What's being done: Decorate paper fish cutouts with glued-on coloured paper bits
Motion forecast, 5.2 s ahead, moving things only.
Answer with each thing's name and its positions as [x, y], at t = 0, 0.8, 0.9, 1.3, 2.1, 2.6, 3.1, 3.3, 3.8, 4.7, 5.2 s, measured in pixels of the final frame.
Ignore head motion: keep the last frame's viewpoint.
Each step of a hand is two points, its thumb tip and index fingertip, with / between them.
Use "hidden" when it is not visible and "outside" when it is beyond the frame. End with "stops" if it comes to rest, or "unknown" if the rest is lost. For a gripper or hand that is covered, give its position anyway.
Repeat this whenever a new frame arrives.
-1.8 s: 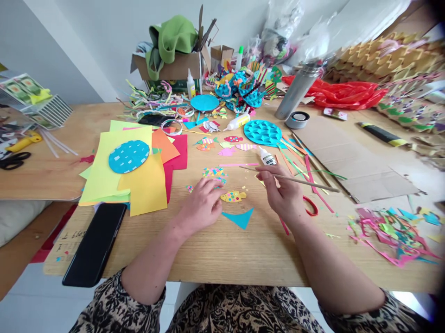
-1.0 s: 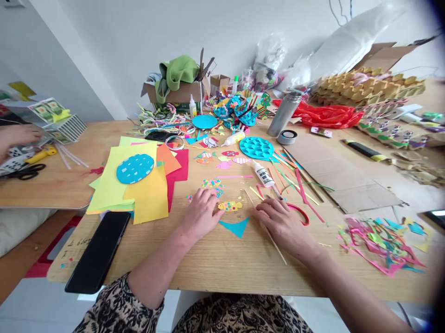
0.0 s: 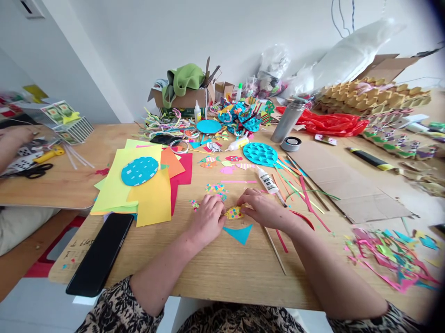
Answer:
yellow paper fish with coloured dots: [234, 213] [231, 214] [232, 216] [231, 218] [232, 220] [232, 220] [231, 219] [231, 218] [228, 215] [226, 208] [226, 208]
right hand: [243, 210]/[238, 209] [232, 208]/[234, 213] [231, 211]/[235, 215] [230, 214]/[233, 217] [230, 215]/[232, 218] [230, 216]/[232, 218] [229, 215]/[232, 218] [230, 213]/[233, 217] [230, 216]/[234, 218] [227, 219]/[232, 219] [227, 219]/[232, 219]

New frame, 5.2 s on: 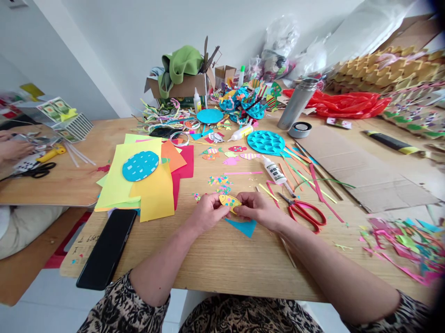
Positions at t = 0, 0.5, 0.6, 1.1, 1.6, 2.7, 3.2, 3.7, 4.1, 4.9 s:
yellow paper fish with coloured dots: [230, 201] [230, 203] [232, 205] [233, 210] [232, 205] stops
right hand: [231, 213]/[237, 212] [232, 209]/[238, 211] [231, 209]/[237, 211] [228, 213]/[240, 216] [228, 215]/[236, 215] [234, 205]/[238, 209] stops

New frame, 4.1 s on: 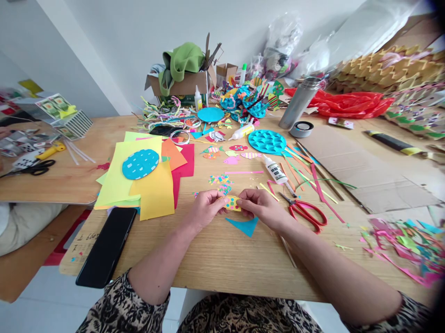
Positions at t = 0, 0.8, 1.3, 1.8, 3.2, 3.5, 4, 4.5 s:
yellow paper fish with coloured dots: [232, 203] [232, 204] [229, 201] [231, 207] [231, 199] [232, 190] [256, 141] [241, 122]
left hand: [232, 200]/[228, 206] [234, 202]/[228, 206] [235, 207]/[232, 208] [237, 214]/[232, 214] [229, 193]/[224, 199] [224, 186]/[222, 197] [219, 182]/[218, 191] [218, 183]/[218, 193]
right hand: [234, 203]/[241, 208] [233, 202]/[239, 210] [233, 206]/[239, 210] [232, 206]/[237, 209] [235, 198]/[240, 204] [242, 188]/[246, 198] [256, 142]/[264, 147] [242, 123]/[249, 123]

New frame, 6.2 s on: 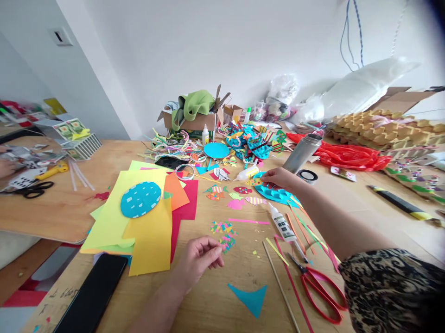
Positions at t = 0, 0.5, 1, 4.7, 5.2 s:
yellow paper fish with coloured dots: [253, 181] [217, 205] [212, 211] stops
left hand: [224, 246]/[223, 253] [202, 228]/[207, 237] [200, 225]/[204, 236] unknown
right hand: [255, 180]/[262, 182] [219, 201]/[225, 204] [218, 204]/[220, 209] unknown

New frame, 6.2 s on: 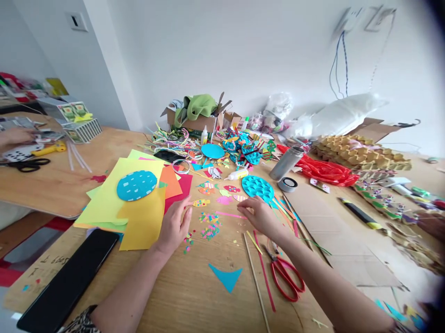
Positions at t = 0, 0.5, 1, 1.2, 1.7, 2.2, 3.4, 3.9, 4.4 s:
pink paper fish: [225, 200] [225, 200] [227, 203] [228, 202] [222, 236] [223, 248] stops
left hand: [190, 209]/[193, 196] [188, 209]/[191, 196] [189, 210]/[193, 199] [191, 211]/[196, 201] [217, 235]/[216, 216] [212, 228]/[213, 213] [205, 227]/[212, 222] [203, 223]/[209, 220] [203, 224]/[208, 220]
right hand: [239, 208]/[237, 210] [226, 199]/[232, 205] [230, 201]/[238, 206] [230, 201]/[239, 207] [229, 238]/[233, 243] [228, 245]/[234, 253] [248, 240]/[257, 249] [249, 252]/[255, 260] [252, 253]/[255, 262]

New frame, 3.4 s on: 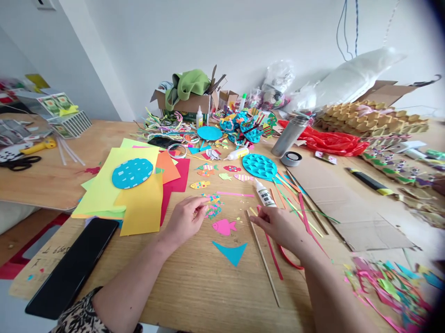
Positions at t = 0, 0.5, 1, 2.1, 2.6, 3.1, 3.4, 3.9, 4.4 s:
thin wooden stick: [263, 256] [263, 256] [261, 256] [227, 261] [195, 249] [201, 255] [201, 258] [200, 262] [200, 262]
glue bottle with yellow label: [238, 154] [238, 154] [238, 154] [238, 154] [238, 154] [236, 147] [261, 152] [256, 215] [269, 201]
left hand: [205, 206]/[212, 201] [203, 203]/[208, 199] [203, 204]/[208, 200] [225, 220]/[225, 235] [230, 240]/[232, 247] [230, 251]/[237, 256] [214, 253]/[230, 234] [214, 255]/[228, 233] [219, 253]/[228, 233]
right hand: [251, 216]/[261, 225] [253, 229]/[260, 236] [256, 229]/[260, 237] [215, 236]/[221, 243] [244, 154]/[235, 149] [243, 151]/[236, 145] [258, 163]/[255, 154] [264, 221]/[257, 209] [272, 203]/[273, 197]

